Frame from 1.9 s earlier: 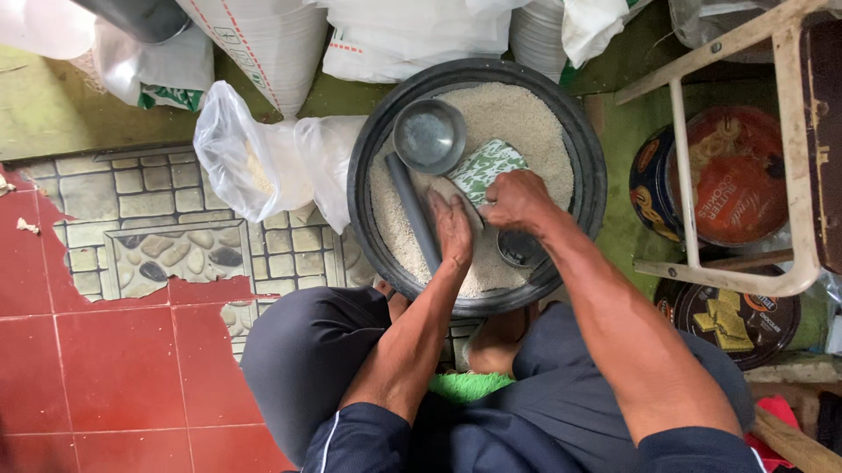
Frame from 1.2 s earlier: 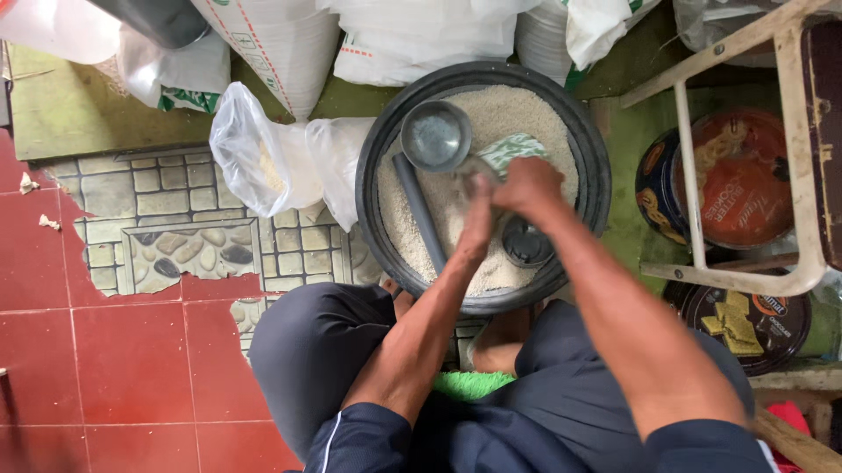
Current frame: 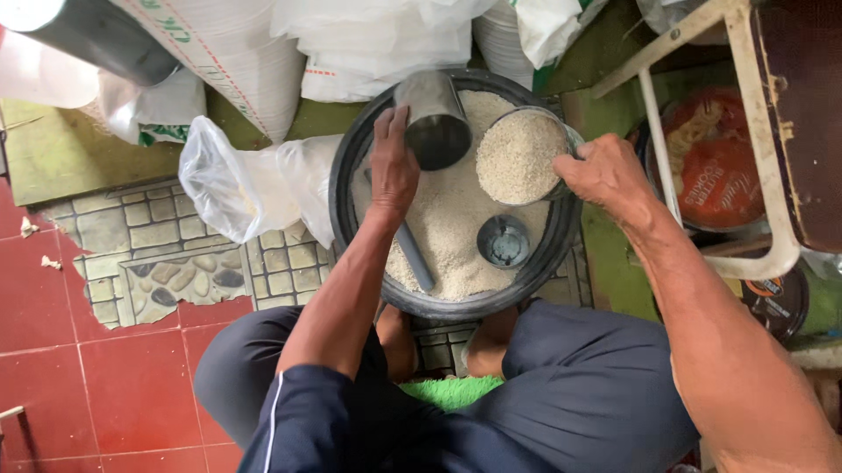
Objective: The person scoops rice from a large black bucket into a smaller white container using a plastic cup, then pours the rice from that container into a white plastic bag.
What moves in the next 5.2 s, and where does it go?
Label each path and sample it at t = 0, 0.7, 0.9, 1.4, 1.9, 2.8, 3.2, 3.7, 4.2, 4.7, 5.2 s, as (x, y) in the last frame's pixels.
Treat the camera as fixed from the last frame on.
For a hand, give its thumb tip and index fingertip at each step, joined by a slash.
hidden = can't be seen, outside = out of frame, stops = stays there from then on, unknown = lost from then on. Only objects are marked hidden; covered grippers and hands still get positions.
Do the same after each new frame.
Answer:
green and white patterned mug: (526, 156) (523, 171) (538, 179) (546, 169) (549, 176) (521, 205) (545, 185) (536, 199) (558, 182) (536, 192) (549, 171)
wide metal measuring cup: (433, 121) (422, 167) stops
narrow dark metal measuring cup: (504, 242) (504, 242) (504, 242) (510, 237) (478, 219) (467, 221) (471, 224) (467, 232) stops
left hand: (404, 149)/(406, 108) (411, 180)/(409, 186) (416, 196)/(407, 201) (523, 268)/(502, 208) (480, 244)/(464, 197) (477, 247)/(447, 200) (468, 246)/(447, 201) (424, 262)/(427, 248) (433, 267)/(407, 245) (425, 264)/(397, 243) (414, 260)/(394, 246)
right hand: (561, 164)/(576, 178) (565, 174)/(588, 198) (585, 186)/(607, 209) (594, 178)/(613, 201) (593, 184)/(614, 209) (523, 200)/(561, 217) (530, 199)/(571, 205) (524, 208)/(565, 210) (528, 198)/(573, 195) (513, 208)/(556, 210) (517, 195)/(558, 196)

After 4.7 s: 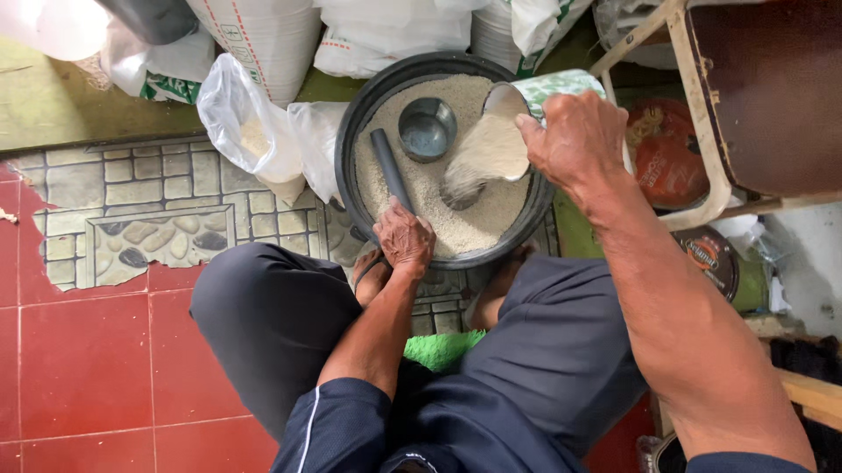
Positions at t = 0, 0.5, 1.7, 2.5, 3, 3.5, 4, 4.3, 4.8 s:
green and white patterned mug: (535, 112) (544, 101) (548, 102) (535, 94) (549, 92) (536, 90) (549, 100) (532, 134) (507, 127)
right hand: (517, 123)/(549, 132) (517, 123)/(550, 125) (520, 130)/(557, 129) (501, 131)/(536, 130) (513, 125)/(549, 120) (503, 128)/(539, 124) (546, 100)/(566, 128) (566, 124)/(568, 141) (539, 132)/(535, 144)

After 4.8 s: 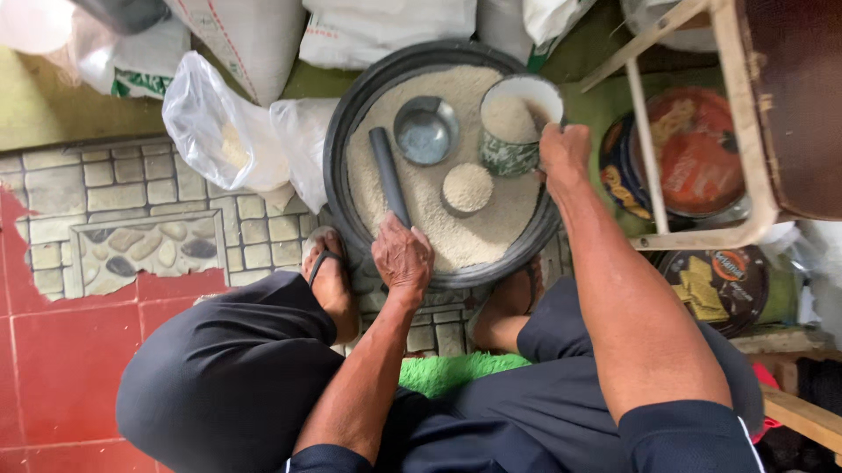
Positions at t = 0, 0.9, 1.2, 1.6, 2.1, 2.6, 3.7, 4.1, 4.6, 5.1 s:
gray plastic pipe: (392, 184) (386, 184) (416, 171) (460, 165) (473, 208) (480, 196) (400, 221) (408, 221) stops
left hand: (413, 233)/(392, 216) (410, 232)/(389, 216) (432, 241)/(407, 221) (421, 238)/(411, 204) (405, 202)/(396, 189) (418, 199)/(406, 187) (377, 193)/(376, 208) (395, 214)/(372, 213) (426, 182)/(427, 183) (430, 182)/(440, 188)
right hand: (554, 131)/(548, 142) (464, 203)/(460, 211) (405, 213)/(421, 222) (446, 203)/(463, 182) (492, 216)/(485, 207) (485, 213)/(490, 204) (448, 206)/(488, 187) (439, 199)/(482, 164) (438, 216)/(474, 168) (463, 210)/(467, 196)

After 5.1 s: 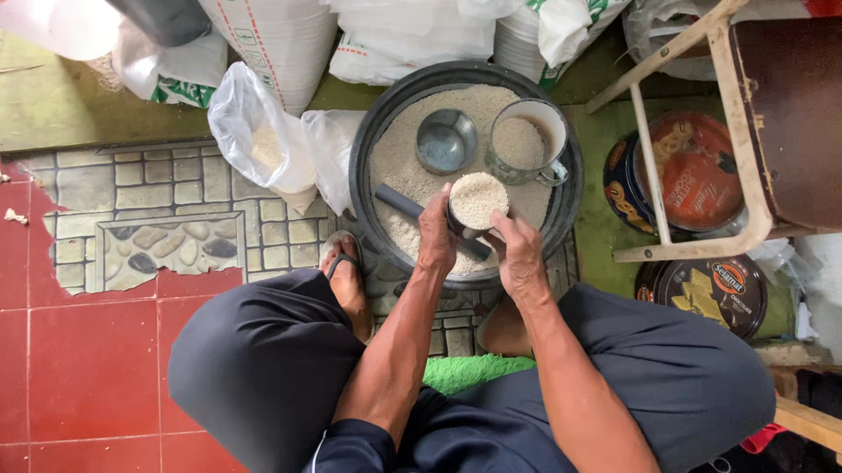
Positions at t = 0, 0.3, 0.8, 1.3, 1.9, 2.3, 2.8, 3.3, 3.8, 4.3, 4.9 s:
wide metal measuring cup: (446, 141) (446, 141) (446, 144) (444, 173) (444, 167) stops
narrow dark metal measuring cup: (478, 204) (478, 201) (518, 164) (530, 163) (519, 155) (505, 148) (507, 135) (535, 102) (535, 90) (550, 76) (548, 73)
left hand: (451, 188)/(458, 194) (446, 178)/(454, 189) (428, 135)/(417, 110) (428, 179)/(415, 168) (431, 178)/(418, 167) (422, 170)/(416, 159) (413, 162)/(410, 170) (386, 206)/(381, 184) (389, 213)/(387, 188) stops
right hand: (487, 208)/(488, 198) (491, 207)/(489, 199) (530, 187)/(528, 181) (543, 182)/(542, 171) (533, 166)/(553, 159) (516, 161)/(543, 151) (516, 141)/(545, 133) (540, 104)/(577, 90) (532, 95)/(565, 76) (536, 87)/(565, 88) (529, 88)/(562, 70)

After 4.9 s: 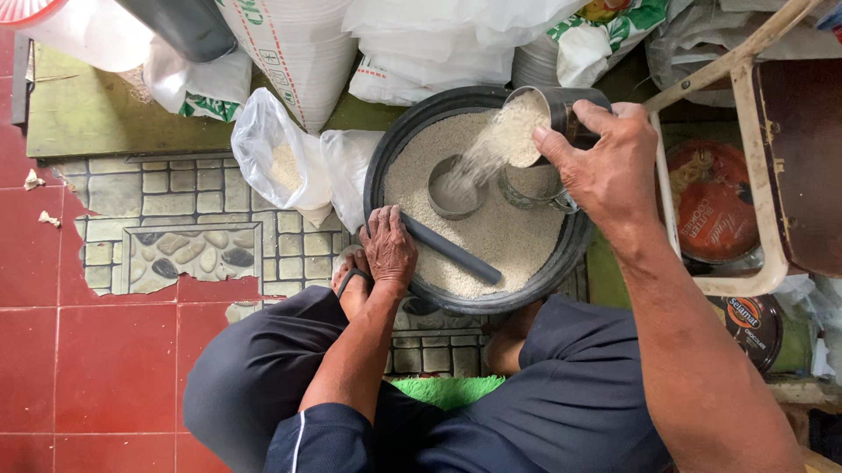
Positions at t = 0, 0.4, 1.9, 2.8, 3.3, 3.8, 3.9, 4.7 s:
narrow dark metal measuring cup: (555, 125) (569, 116) (577, 102) (571, 98) (577, 95) (561, 97) (561, 96) (547, 90)
right hand: (538, 130)/(572, 112) (546, 125)/(587, 102) (539, 130)/(577, 101) (528, 129)/(569, 99) (532, 130)/(575, 98) (514, 137)/(559, 105) (513, 137)/(558, 102) (505, 130)/(544, 97)

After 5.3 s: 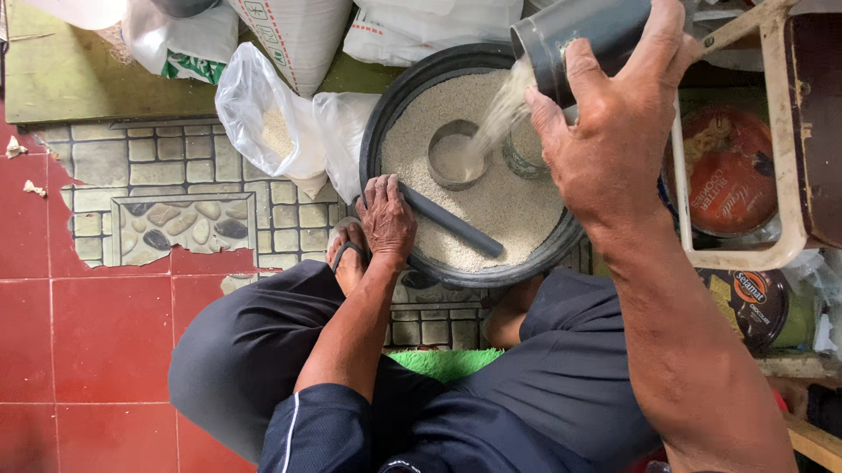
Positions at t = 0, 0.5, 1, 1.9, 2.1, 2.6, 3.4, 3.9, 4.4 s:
green and white patterned mug: (525, 150) (525, 150) (525, 150) (525, 150) (525, 150) (525, 150) (525, 150) (525, 150) (553, 119)
narrow dark metal measuring cup: (583, 43) (570, 42) (578, 42) (560, 45) (561, 44) (540, 51) (465, 150) (391, 132) (398, 145)
left hand: (401, 199)/(395, 177) (399, 197)/(394, 177) (400, 198)/(394, 177) (400, 196)/(395, 177) (399, 196)/(394, 177) (399, 196)/(394, 176) (452, 144)/(454, 136) (374, 155)/(370, 148) (386, 156)/(380, 161)
right hand: (533, 96)/(578, 44) (520, 94)/(564, 46) (530, 88)/(576, 41) (515, 86)/(568, 22) (518, 82)/(573, 10) (517, 100)/(552, 37) (484, 154)/(505, 130) (585, 103)/(606, 90) (575, 143)/(572, 154)

